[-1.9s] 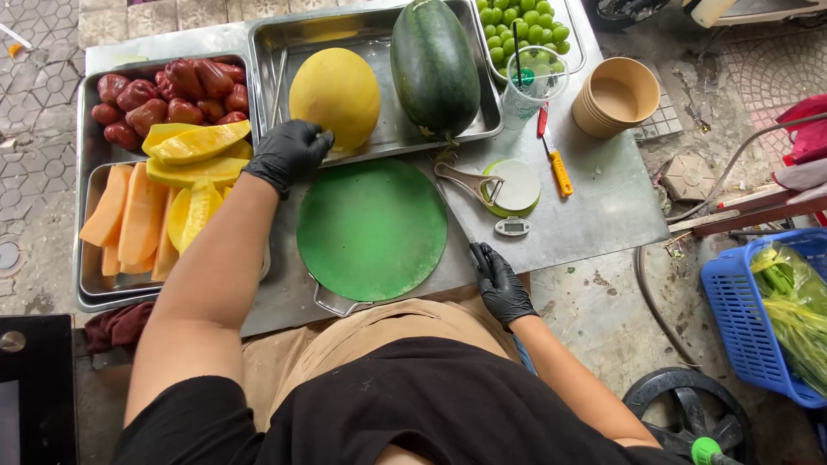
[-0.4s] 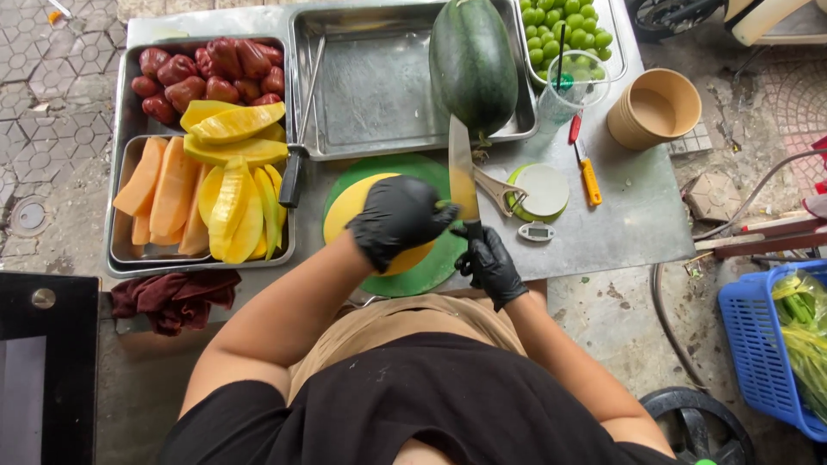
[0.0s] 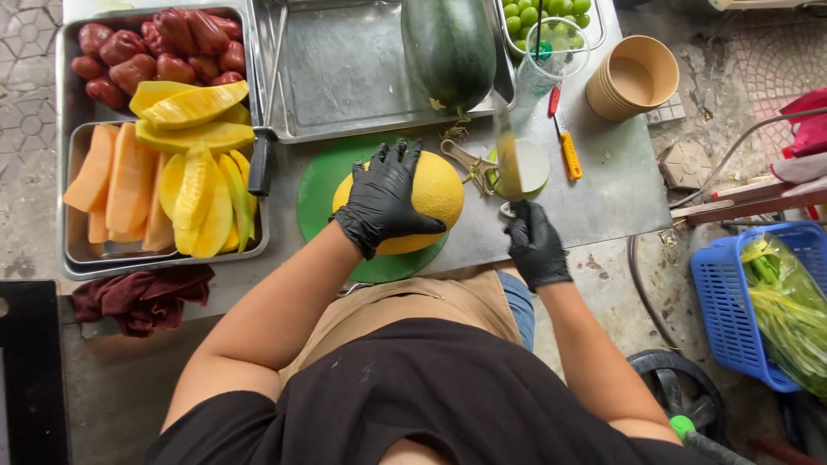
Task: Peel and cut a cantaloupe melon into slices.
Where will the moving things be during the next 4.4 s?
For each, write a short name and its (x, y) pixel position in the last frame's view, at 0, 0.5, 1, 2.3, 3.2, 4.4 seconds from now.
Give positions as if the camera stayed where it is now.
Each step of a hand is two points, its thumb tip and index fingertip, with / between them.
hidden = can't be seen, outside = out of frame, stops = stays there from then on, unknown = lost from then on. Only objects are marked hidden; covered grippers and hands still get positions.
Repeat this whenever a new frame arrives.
yellow cantaloupe melon: (401, 201) (396, 198) (400, 203) (338, 180) (340, 183) (350, 192)
black-handled kitchen knife: (510, 168) (468, 183) (468, 184) (402, 156) (400, 153) (537, 150)
left hand: (440, 231)/(416, 140) (442, 218)/(399, 139) (446, 218)/(401, 143) (381, 212)/(337, 120) (383, 214)/(339, 126) (361, 242)/(341, 147)
right hand: (514, 221)/(516, 201) (502, 246)/(490, 195) (485, 236)/(474, 192) (435, 211)/(423, 160) (425, 208)/(418, 162) (510, 183)/(547, 158)

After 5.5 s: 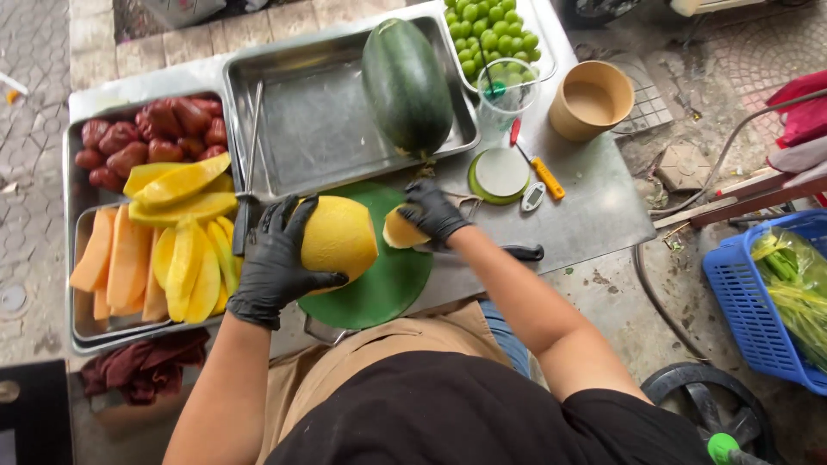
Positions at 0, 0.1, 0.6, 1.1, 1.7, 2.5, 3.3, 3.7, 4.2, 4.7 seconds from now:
black-handled kitchen knife: (491, 252) (491, 252) (491, 252) (491, 252) (470, 233) (483, 239) (483, 239) (483, 239) (471, 232) (347, 241)
melon end slice: (406, 227) (393, 234) (493, 200) (629, 136) hidden hidden hidden hidden hidden hidden
melon end slice: (397, 235) (390, 238) (494, 200) (631, 146) hidden hidden hidden hidden hidden hidden
metal peeler: (459, 203) (459, 203) (459, 203) (459, 203) (459, 203) (533, 137) (525, 151) stops
left hand: (343, 281)/(314, 199) (344, 279)/(314, 198) (339, 275)/(311, 195) (330, 272)/(302, 189) (336, 265)/(304, 183) (347, 279)/(334, 190) (293, 246)/(291, 224) (331, 256)/(277, 185) (354, 256)/(282, 206) (359, 282)/(287, 220)
right hand: (401, 213)/(405, 199) (388, 248)/(392, 219) (486, 206)/(496, 190) (636, 157)/(662, 147) (483, 256)/(481, 242) (530, 151)/(539, 140) (332, 182)/(327, 195) (414, 221)/(411, 202) (501, 267)/(508, 251) (416, 280)/(412, 255)

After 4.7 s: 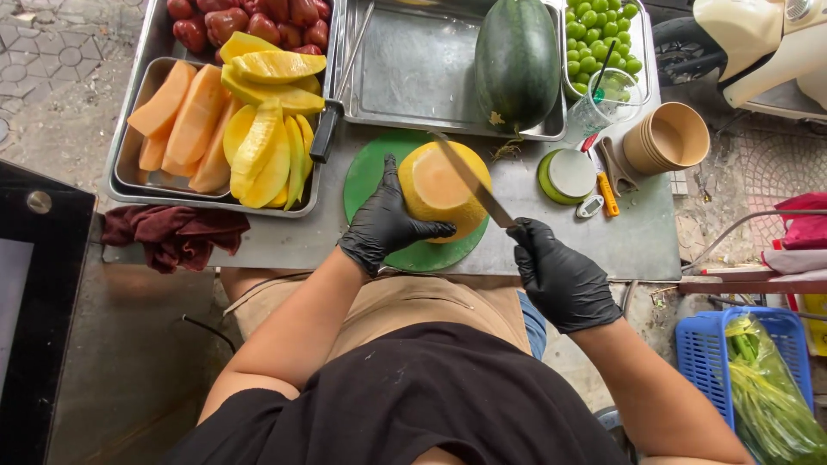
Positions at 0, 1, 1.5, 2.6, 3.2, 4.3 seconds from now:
yellow cantaloupe melon: (443, 189) (447, 192) (443, 188) (444, 185) (433, 186) (376, 209)
black-handled kitchen knife: (478, 189) (468, 205) (458, 214) (497, 247) (441, 116) (549, 162)
left hand: (450, 234)/(390, 153) (454, 236)/(393, 166) (465, 227)/(431, 131) (438, 217)/(424, 129) (433, 222)/(398, 118) (341, 221)/(340, 200)
right hand: (517, 248)/(519, 224) (494, 245)/(504, 242) (478, 245)/(486, 242) (519, 281)/(529, 275) (444, 214)/(459, 159) (510, 198)/(511, 193)

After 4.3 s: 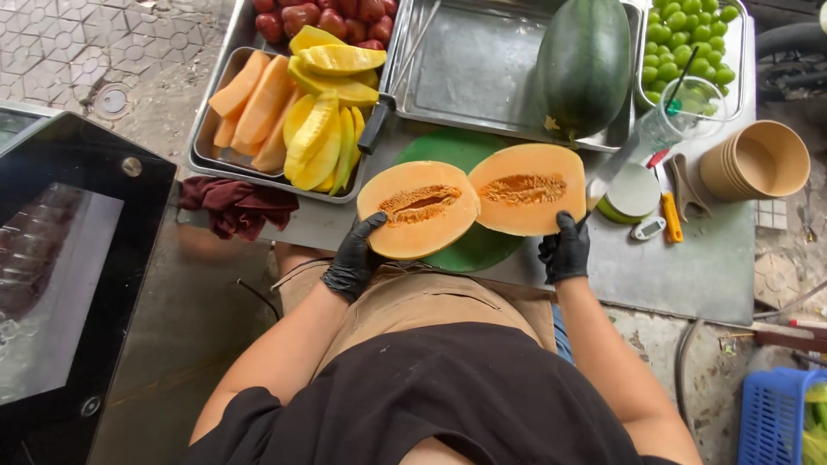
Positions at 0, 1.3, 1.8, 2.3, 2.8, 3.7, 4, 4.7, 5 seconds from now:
yellow cantaloupe melon: (417, 209) (447, 196) (438, 196) (457, 174) (456, 169) (439, 178) (438, 178) (450, 176) (455, 173)
black-handled kitchen knife: (605, 181) (688, 212) (687, 222) (650, 198) (592, 170) (476, 170) (466, 157) (470, 196) (476, 217)
cantaloupe half: (527, 189) (616, 235) (617, 244) stops
left hand: (382, 216)/(385, 196) (427, 197)/(408, 171) (434, 226)/(418, 199) (428, 172)/(429, 134) (483, 144)/(464, 111) (443, 181)/(409, 143) (444, 179)/(408, 129) (455, 176)/(425, 137) (458, 175)/(428, 138)
right hand: (558, 214)/(560, 209) (647, 236)/(646, 250) (693, 261)/(686, 255) (614, 230)/(613, 225) (579, 232)/(577, 225) (504, 218)/(512, 211) (499, 195)/(506, 195) (487, 226)/(493, 220) (487, 243)/(493, 239)

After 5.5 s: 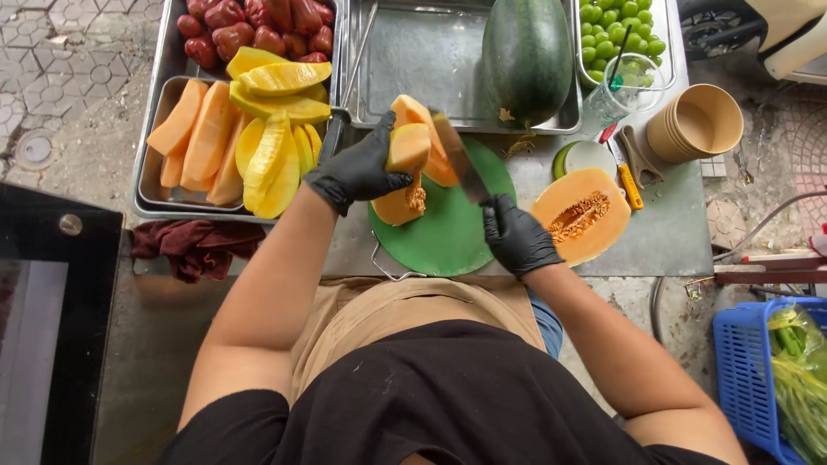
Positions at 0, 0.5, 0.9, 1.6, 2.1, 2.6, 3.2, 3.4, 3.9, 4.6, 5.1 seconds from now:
yellow cantaloupe melon: (403, 174) (402, 181) (405, 170) (370, 180) (364, 193) (333, 170) (368, 165) (378, 165) (413, 165) (365, 147) (383, 147)
black-handled kitchen knife: (464, 165) (425, 141) (430, 163) (432, 205) (479, 223) (452, 236) (436, 235) (437, 236) (483, 243) stops
left hand: (411, 181)/(389, 112) (405, 179)/(383, 162) (408, 182)/(388, 159) (362, 164)/(349, 137) (318, 178)/(344, 169) (269, 160)/(313, 134) (310, 150)/(360, 125) (325, 146)/(374, 126) (350, 151)/(402, 128) (309, 141)/(358, 107) (328, 139)/(374, 111)
right hand: (486, 211)/(490, 205) (476, 171)/(483, 165) (446, 189)/(453, 182) (443, 222)/(450, 216) (506, 250)/(513, 249) (489, 263)/(493, 251) (460, 261)/(454, 243) (457, 262)/(449, 245) (444, 223)/(454, 169) (458, 211)/(476, 226) (548, 220)/(563, 210)

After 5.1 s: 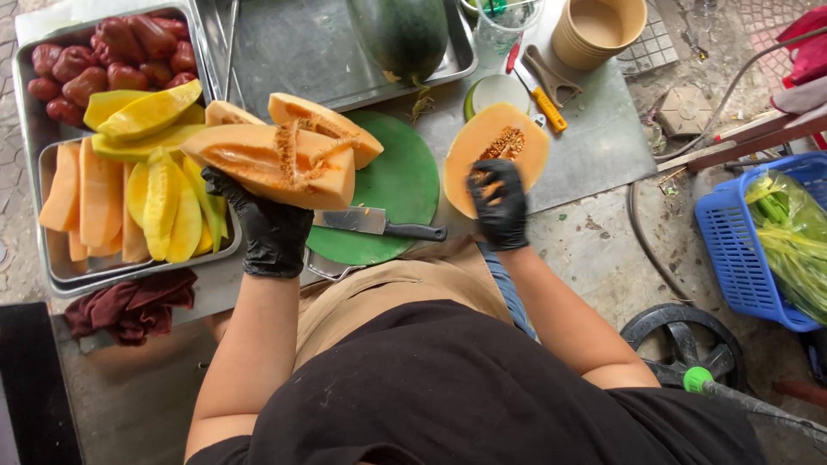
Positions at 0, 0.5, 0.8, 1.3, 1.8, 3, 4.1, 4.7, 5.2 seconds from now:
yellow cantaloupe melon: (271, 164) (264, 177) (258, 187) (309, 192) (386, 154) (360, 213) (367, 224) (358, 224) (363, 235)
black-handled kitchen knife: (375, 223) (375, 223) (375, 223) (375, 223) (375, 223) (375, 223) (389, 212) (389, 225) (384, 218)
cantaloupe half: (496, 155) (482, 163) (490, 163) (599, 142) (602, 128) (585, 131) stops
left hand: (204, 177)/(250, 131) (199, 191)/(245, 142) (195, 196)/(240, 145) (241, 186)/(286, 155) (322, 136)/(369, 124) (331, 205)/(371, 192) (349, 214)/(373, 208) (337, 213)/(369, 209) (339, 223)/(375, 218)
right hand: (471, 180)/(482, 166) (510, 180)/(513, 166) (524, 177)/(514, 166) (632, 159)/(615, 145) (637, 152)/(631, 148) (414, 143)/(383, 164) (452, 229)/(437, 231) (449, 251)/(435, 231) (438, 247)/(427, 228)

